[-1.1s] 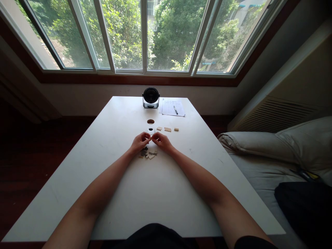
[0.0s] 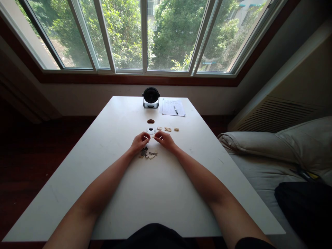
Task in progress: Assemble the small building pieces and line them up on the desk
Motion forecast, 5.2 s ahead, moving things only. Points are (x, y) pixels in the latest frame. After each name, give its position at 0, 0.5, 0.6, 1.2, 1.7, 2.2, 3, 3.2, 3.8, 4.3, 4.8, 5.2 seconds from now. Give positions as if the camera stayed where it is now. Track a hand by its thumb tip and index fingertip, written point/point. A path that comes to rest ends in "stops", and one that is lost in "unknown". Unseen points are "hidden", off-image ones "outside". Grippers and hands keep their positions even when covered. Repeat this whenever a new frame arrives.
small tan building piece: (154, 137) (177, 131) stops
left hand: (150, 140)/(150, 138) (149, 139)/(150, 139) (149, 139)/(150, 139) (149, 139)/(150, 139) (149, 139)/(150, 139) (149, 139)/(150, 139) (139, 132)/(139, 132) (140, 133)/(140, 133) (141, 134)/(142, 134) (149, 138)/(150, 140) stops
right hand: (155, 138)/(155, 137) (178, 131)/(178, 131) (177, 133)/(177, 133) (177, 132)/(177, 132) (178, 132)/(178, 132) (178, 131)/(178, 131) (143, 158)/(142, 158) (143, 158)/(142, 158) (149, 146)/(149, 146) (153, 140)/(153, 141) stops

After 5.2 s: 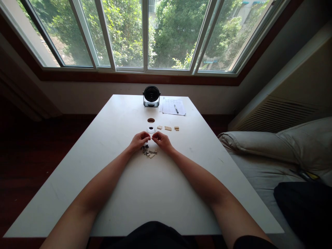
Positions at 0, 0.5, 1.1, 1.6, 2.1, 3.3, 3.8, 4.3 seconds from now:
narrow tan building piece: (151, 138) (151, 138) (151, 137) (151, 138) (151, 138) (176, 130) (176, 130) hidden
right hand: (153, 138)/(154, 138) (153, 138)/(153, 138) (153, 138)/(154, 138) (153, 138)/(153, 138) (153, 138)/(153, 138) (177, 129)/(178, 129) (178, 129)/(178, 129) (175, 129)/(174, 129)

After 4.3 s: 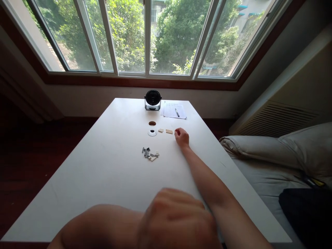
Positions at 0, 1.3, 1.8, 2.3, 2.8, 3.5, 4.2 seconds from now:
left hand: (205, 221)/(192, 225) (145, 138)/(147, 139) (147, 138)/(147, 141) (148, 140)/(148, 143) (149, 145)/(151, 144) (152, 141)/(153, 145) (153, 140)/(153, 142)
right hand: (177, 132)/(176, 132) (155, 146)/(154, 146) (157, 147)/(154, 148) (155, 148)/(153, 147) (155, 146)/(154, 143) (157, 142)/(157, 141) (157, 140)/(155, 140)

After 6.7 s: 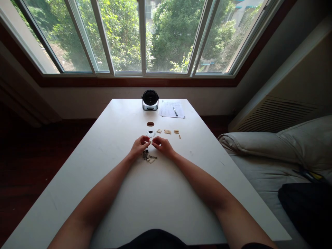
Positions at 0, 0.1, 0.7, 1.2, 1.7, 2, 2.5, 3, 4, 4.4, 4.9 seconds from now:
small cream building piece: (150, 142) (151, 142) (151, 142) (151, 143) (152, 143) (151, 143) (154, 142) (159, 136) (158, 134) stops
right hand: (153, 144)/(153, 143) (153, 144)/(153, 144) (154, 143)/(153, 142) (153, 144)/(153, 143) (153, 143)/(153, 143) (152, 143)/(153, 143) (155, 143)/(154, 142) (160, 138)/(159, 138) (158, 141)/(156, 137) (157, 140)/(156, 138) (162, 138)/(162, 137)

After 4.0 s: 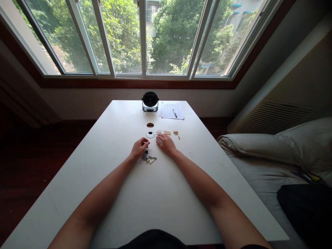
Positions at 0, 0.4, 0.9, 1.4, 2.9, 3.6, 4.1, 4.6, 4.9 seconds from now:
right hand: (157, 142)/(156, 138) (157, 141)/(156, 139) (162, 139)/(161, 138) (175, 135)/(175, 134) (178, 135)/(178, 134) stops

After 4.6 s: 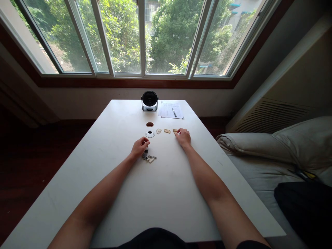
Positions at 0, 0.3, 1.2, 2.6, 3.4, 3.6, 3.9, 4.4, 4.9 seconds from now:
pile of gray and cream building pieces: (148, 157) (148, 157) (148, 157) (148, 157) (143, 154) (142, 153) (142, 151) (142, 150) (146, 149)
left hand: (149, 142)/(149, 144) (149, 142)/(149, 144) (149, 143)/(149, 144) (143, 138)/(143, 139) (138, 136)/(141, 139) (136, 136)/(141, 139) (134, 136)/(139, 137) (138, 139)/(140, 138) (143, 159)/(146, 147)
right hand: (178, 134)/(178, 133) (179, 133)/(179, 131) (173, 135)/(171, 135) (155, 152)/(155, 150) (148, 159)/(143, 155) (146, 156)/(143, 155) (148, 151)/(146, 149) (148, 151)/(144, 148) (156, 145)/(156, 145)

